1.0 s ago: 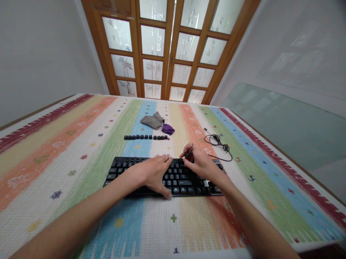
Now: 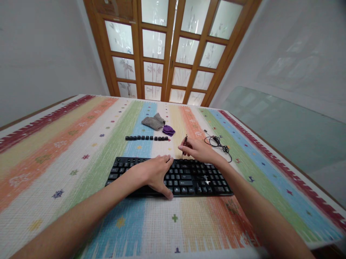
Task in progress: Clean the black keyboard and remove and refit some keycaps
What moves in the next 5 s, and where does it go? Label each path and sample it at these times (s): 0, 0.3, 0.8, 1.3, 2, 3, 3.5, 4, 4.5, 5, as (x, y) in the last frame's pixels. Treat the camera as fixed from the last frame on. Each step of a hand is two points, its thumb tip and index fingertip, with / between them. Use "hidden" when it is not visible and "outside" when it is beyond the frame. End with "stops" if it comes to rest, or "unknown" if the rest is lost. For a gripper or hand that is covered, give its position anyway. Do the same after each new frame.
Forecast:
wire keycap puller: (184, 146) (184, 145) (186, 147) (195, 157) (196, 153) (195, 151) (195, 152) (198, 152) stops
black keycap: hidden hidden (181, 157) (185, 162) (184, 158) (179, 141) (170, 137) stops
left hand: (171, 201)/(175, 161) (171, 201)/(175, 161) (178, 175)/(174, 161) (187, 171)/(185, 157) (185, 163)/(184, 156) (178, 145)/(179, 143) (171, 138)/(170, 139) (170, 139)/(169, 139) (169, 139)/(169, 137) (173, 168)/(173, 161)
right hand: (179, 147)/(182, 150) (177, 144)/(182, 148) (184, 143)/(185, 146) (199, 155)/(193, 155) (201, 152)/(195, 151) (200, 149)/(195, 150) (198, 149)/(193, 150) (197, 150)/(195, 152) stops

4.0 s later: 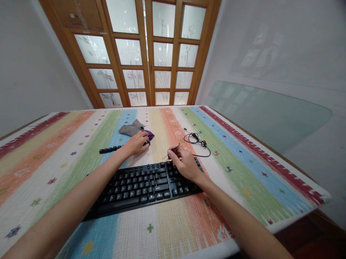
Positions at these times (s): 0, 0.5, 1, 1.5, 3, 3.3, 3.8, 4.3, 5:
wire keycap puller: (170, 154) (173, 153) (171, 154) (169, 155) (165, 147) (169, 147) (170, 155) (173, 157) (175, 155)
black keycap: hidden hidden hidden hidden hidden (164, 159) (160, 166) (168, 164) (164, 162)
left hand: (148, 144)/(148, 144) (147, 144)/(147, 143) (149, 174)/(151, 167) (152, 194)/(153, 168) (152, 199)/(153, 167) (153, 197)/(152, 168) (158, 176)/(158, 162) (169, 168)/(167, 157) (164, 164)/(164, 165)
right hand: (168, 152)/(168, 155) (168, 153)/(170, 157) (167, 153)/(169, 156) (163, 157)/(165, 160) (161, 148)/(163, 152) (163, 146)/(167, 149) (170, 152)/(170, 152) (176, 152)/(173, 153) (177, 151)/(174, 153)

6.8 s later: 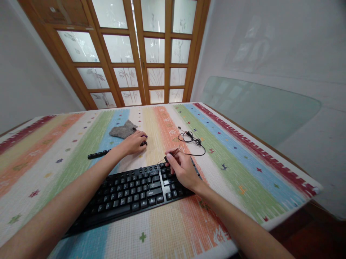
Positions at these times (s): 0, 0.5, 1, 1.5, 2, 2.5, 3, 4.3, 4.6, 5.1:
wire keycap puller: (168, 158) (168, 158) (167, 158) (163, 161) (109, 178) (72, 179) (66, 180) (75, 166) stops
black keycap: hidden hidden hidden hidden hidden hidden hidden (61, 190) (62, 187) (66, 181)
left hand: (145, 145)/(145, 145) (145, 146)/(145, 145) (125, 152)/(127, 147) (76, 178)/(86, 173) (59, 183)/(77, 181) (58, 184)/(73, 186) (63, 185)/(68, 194) (67, 189)/(74, 190) (74, 188)/(74, 186) (77, 185)/(78, 181)
right hand: (167, 155)/(165, 157) (167, 156)/(165, 157) (165, 158)/(163, 158) (160, 161)/(161, 160) (99, 185)/(106, 181) (52, 188)/(65, 189) (47, 192)/(60, 190) (65, 166)/(74, 175) (60, 164)/(72, 172) (63, 166)/(78, 173)

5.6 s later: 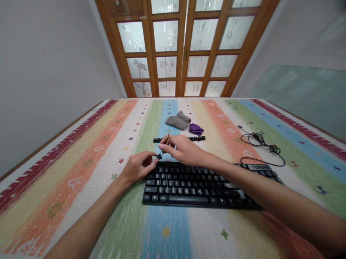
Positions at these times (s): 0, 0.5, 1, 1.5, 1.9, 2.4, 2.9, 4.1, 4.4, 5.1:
wire keycap puller: (165, 146) (168, 144) (171, 152) (166, 152) (160, 156) (161, 158) (154, 159) (164, 148) (166, 148) (165, 151)
black keycap: (159, 156) (151, 147) (154, 145) stops
left hand: (157, 160)/(157, 158) (150, 151)/(149, 149) (153, 148)/(153, 146) (153, 147)/(154, 145) (153, 147)/(154, 144) (149, 144)/(149, 148) (153, 158)/(147, 168) (153, 159)/(153, 163) (157, 164)/(157, 161) (160, 164)/(159, 163)
right hand: (159, 147)/(161, 152) (162, 143)/(164, 150) (164, 155)/(166, 160) (158, 156)/(164, 163) (153, 161)/(157, 165) (153, 163)/(157, 167) (148, 167)/(154, 165) (158, 144)/(160, 153) (162, 142)/(162, 150) (161, 151)/(162, 157)

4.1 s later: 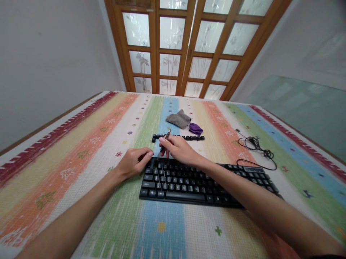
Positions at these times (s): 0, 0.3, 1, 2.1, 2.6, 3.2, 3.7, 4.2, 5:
wire keycap puller: (165, 144) (167, 144) (166, 147) (168, 144) (170, 144) (175, 147) (172, 149) (168, 151) (157, 162)
black keycap: (159, 158) (158, 156) (160, 157) (160, 153) (157, 149) (156, 141) stops
left hand: (152, 155)/(152, 159) (156, 160)/(156, 157) (159, 160)/(157, 159) (158, 157)/(157, 154) (157, 154)/(157, 148) (157, 144)/(157, 142) (156, 145)/(158, 141) (156, 142)/(158, 140) (154, 141)/(155, 141)
right hand: (159, 140)/(160, 149) (163, 138)/(163, 146) (162, 147)/(162, 153) (164, 141)/(166, 150) (165, 141)/(167, 151) (169, 149)/(170, 156) (167, 149)/(168, 157) (163, 154)/(165, 160) (152, 166)/(156, 166)

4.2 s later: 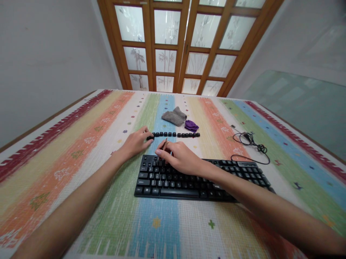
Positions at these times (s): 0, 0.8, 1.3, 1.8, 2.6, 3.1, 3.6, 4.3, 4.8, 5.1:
wire keycap puller: (162, 149) (151, 160) (156, 147) (161, 144) (164, 143) (164, 146) (164, 146) (167, 144) (170, 144) (172, 145)
black keycap: hidden hidden hidden hidden (153, 153) (154, 150) (154, 151) (158, 151) (156, 149) (155, 139)
left hand: (152, 140)/(153, 138) (149, 139)/(150, 139) (152, 151)/(148, 157) (153, 151)/(148, 158) (156, 156)/(155, 153) (156, 154)/(153, 150) (156, 154)/(154, 145) (156, 153)/(157, 150) (156, 151)/(156, 148) (155, 142)/(155, 140)
right hand: (156, 152)/(159, 158) (146, 164)/(150, 164) (149, 151)/(152, 155) (153, 141)/(160, 153) (161, 139)/(163, 149) (162, 144)/(159, 147) (163, 144)/(159, 146) (163, 142)/(164, 150) (165, 147)/(165, 151) (166, 147)/(167, 153)

